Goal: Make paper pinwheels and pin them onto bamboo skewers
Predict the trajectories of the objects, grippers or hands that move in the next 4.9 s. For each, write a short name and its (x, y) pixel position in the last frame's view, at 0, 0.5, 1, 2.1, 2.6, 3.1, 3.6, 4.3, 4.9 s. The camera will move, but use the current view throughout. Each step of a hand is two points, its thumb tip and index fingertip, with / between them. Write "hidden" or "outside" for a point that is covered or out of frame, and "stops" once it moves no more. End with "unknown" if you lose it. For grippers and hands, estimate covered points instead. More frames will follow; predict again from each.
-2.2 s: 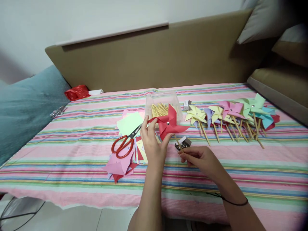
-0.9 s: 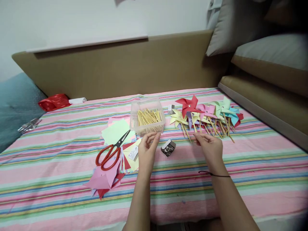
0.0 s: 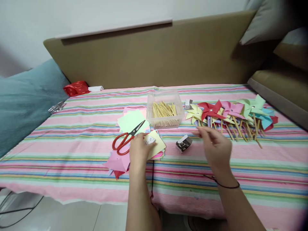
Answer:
pale yellow paper square: (156, 144) (148, 145) (150, 135) (178, 137) (179, 136) (178, 137) (180, 138) (181, 139) (178, 138)
small white box: (150, 139) (138, 138) (134, 138) (148, 143) stops
left hand: (154, 143)/(148, 137) (142, 136)/(138, 141) (139, 134)/(136, 138) (179, 138)/(171, 130) (181, 139)/(175, 129) (180, 136)/(173, 128) (181, 138)/(173, 130) (181, 138)/(172, 131) (177, 136)/(165, 129)
right hand: (200, 131)/(195, 130) (155, 156)/(151, 151) (168, 137)/(167, 135) (190, 132)/(190, 131) (188, 137)/(185, 136) (186, 139)/(182, 137) (183, 136)/(190, 125) (182, 137)/(191, 125) (186, 133)/(192, 123)

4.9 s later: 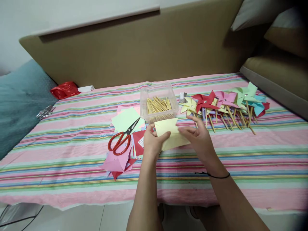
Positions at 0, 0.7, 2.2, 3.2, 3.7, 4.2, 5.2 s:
pale yellow paper square: (171, 133) (161, 126) (163, 125) (168, 126) (172, 126) (173, 127) (175, 137)
left hand: (172, 131)/(160, 125) (160, 124)/(147, 124) (163, 125)/(150, 125) (169, 125)/(155, 125) (173, 126)/(159, 124) (175, 126)/(160, 124) (176, 135)/(161, 125)
right hand: (181, 127)/(187, 116) (169, 136)/(168, 134) (173, 132)/(175, 130) (177, 129)/(178, 129) (177, 128)/(190, 119) (179, 127)/(193, 117) (176, 135)/(184, 120)

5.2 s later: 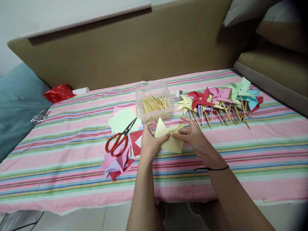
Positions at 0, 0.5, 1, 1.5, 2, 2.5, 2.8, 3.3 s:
pale yellow paper square: (171, 135) (172, 134) (176, 135) (176, 137) (176, 139) (175, 134) stops
left hand: (171, 134)/(157, 124) (173, 131)/(157, 125) (163, 135)/(163, 128) (166, 138)/(167, 134) (170, 147)/(170, 143) (176, 135)/(167, 136) (178, 133)/(167, 133) (177, 132)/(165, 131)

